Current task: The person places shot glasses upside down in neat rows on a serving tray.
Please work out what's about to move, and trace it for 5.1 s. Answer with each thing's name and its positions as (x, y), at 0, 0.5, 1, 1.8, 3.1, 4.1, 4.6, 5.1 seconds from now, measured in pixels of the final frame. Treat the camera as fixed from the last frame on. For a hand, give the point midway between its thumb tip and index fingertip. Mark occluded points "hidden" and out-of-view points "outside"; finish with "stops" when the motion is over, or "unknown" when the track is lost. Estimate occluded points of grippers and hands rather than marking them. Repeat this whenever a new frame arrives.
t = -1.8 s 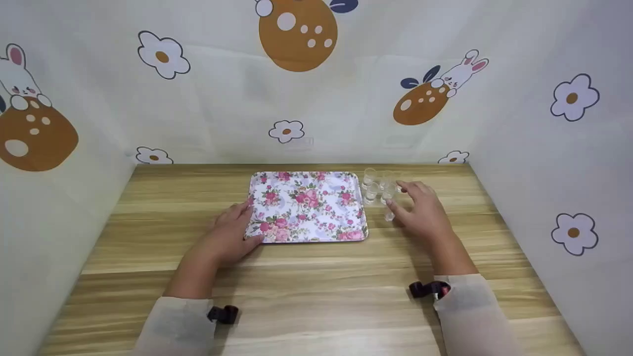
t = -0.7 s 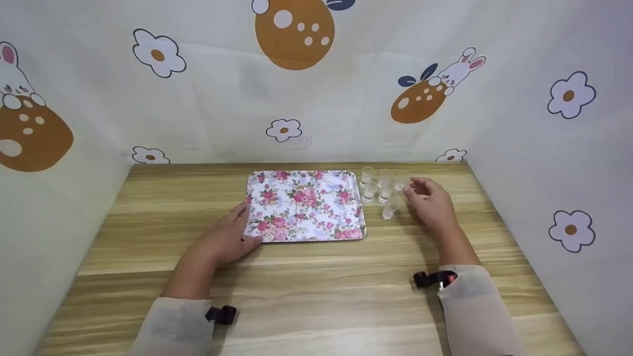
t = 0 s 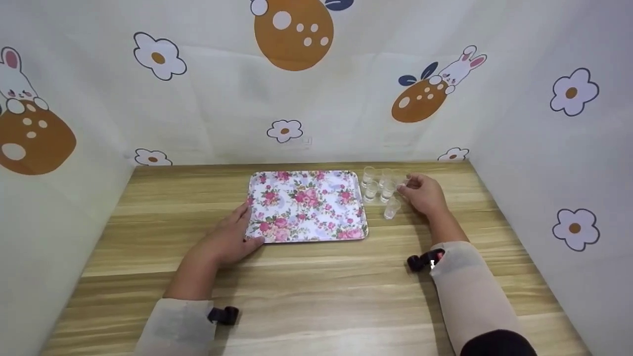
clear shot glass: (402, 184) (402, 183) (409, 172) (372, 173) (279, 191) (276, 213) stops
right hand: (399, 184) (399, 184) (402, 178) (364, 180) (278, 201) (269, 210) (307, 199) (352, 195)

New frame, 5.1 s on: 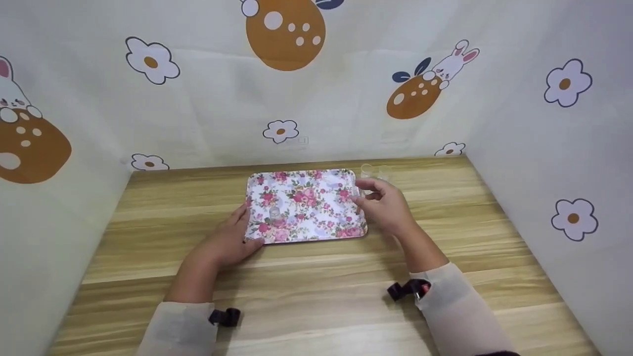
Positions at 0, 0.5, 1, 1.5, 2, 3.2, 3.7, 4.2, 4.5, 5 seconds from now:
clear shot glass: (389, 206) (389, 206) (389, 206) (390, 206) (388, 206) (331, 192) (300, 194) (299, 204) (295, 211) (292, 214)
right hand: (350, 194) (378, 192) (387, 200) (384, 211) (383, 211) (325, 201) (297, 202) (290, 208) (289, 215) (294, 209)

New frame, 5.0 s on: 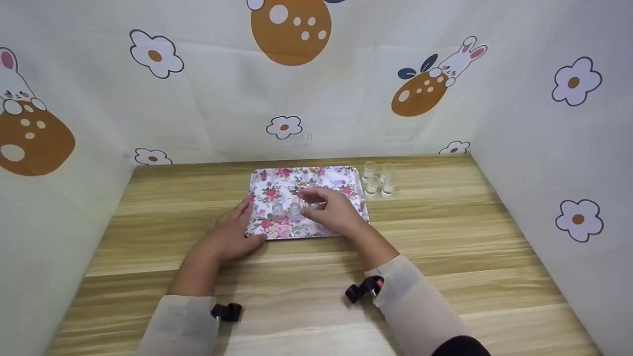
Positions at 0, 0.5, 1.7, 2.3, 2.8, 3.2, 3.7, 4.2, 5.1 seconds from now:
clear shot glass: (388, 185) (388, 185) (388, 185) (388, 186) (387, 186) (390, 182) (382, 172) (349, 179) (313, 191)
right hand: (297, 205) (335, 190) (388, 182) (384, 192) (385, 192) (388, 186) (375, 180) (342, 187) (311, 194)

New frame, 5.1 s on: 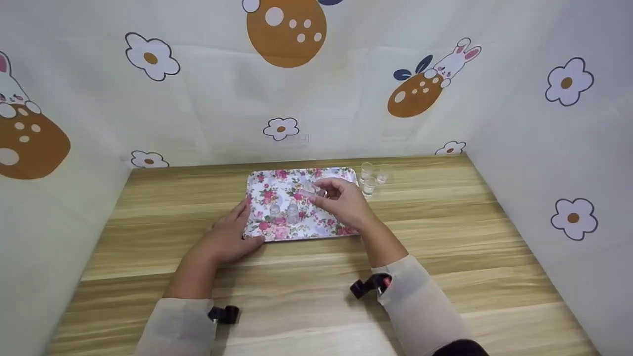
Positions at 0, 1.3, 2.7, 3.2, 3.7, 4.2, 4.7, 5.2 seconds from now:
clear shot glass: (311, 192) (309, 209) stops
clear shot glass: (383, 175) (383, 175) (383, 175) (382, 175) (383, 175) (387, 167) (366, 166) (342, 175)
right hand: (308, 196) (306, 201) (382, 172) (379, 180) (381, 179) (382, 175) (360, 174) (336, 184)

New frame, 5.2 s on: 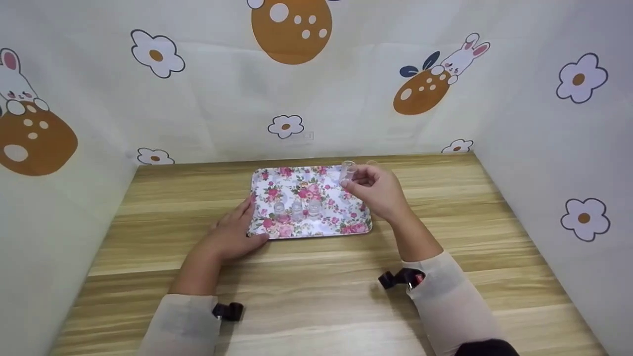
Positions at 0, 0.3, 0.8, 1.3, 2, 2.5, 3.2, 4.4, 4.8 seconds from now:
clear shot glass: (347, 173) (339, 178) (334, 180) (339, 184) (332, 203) stops
right hand: (340, 182) (332, 189) (330, 188) (328, 187) (326, 207) (327, 202) (369, 172) (370, 193) (369, 188)

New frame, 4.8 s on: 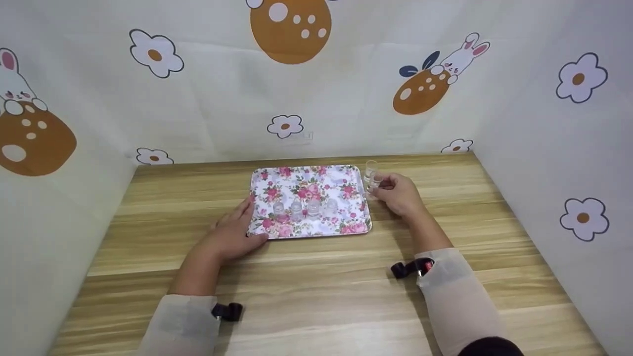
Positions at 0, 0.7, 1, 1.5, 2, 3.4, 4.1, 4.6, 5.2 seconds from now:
clear shot glass: (372, 183) (359, 182) (352, 183) (349, 183) (348, 188) (349, 205) stops
right hand: (369, 188) (352, 191) (346, 192) (346, 187) (349, 188) (360, 179) (368, 173) (366, 177) (365, 181)

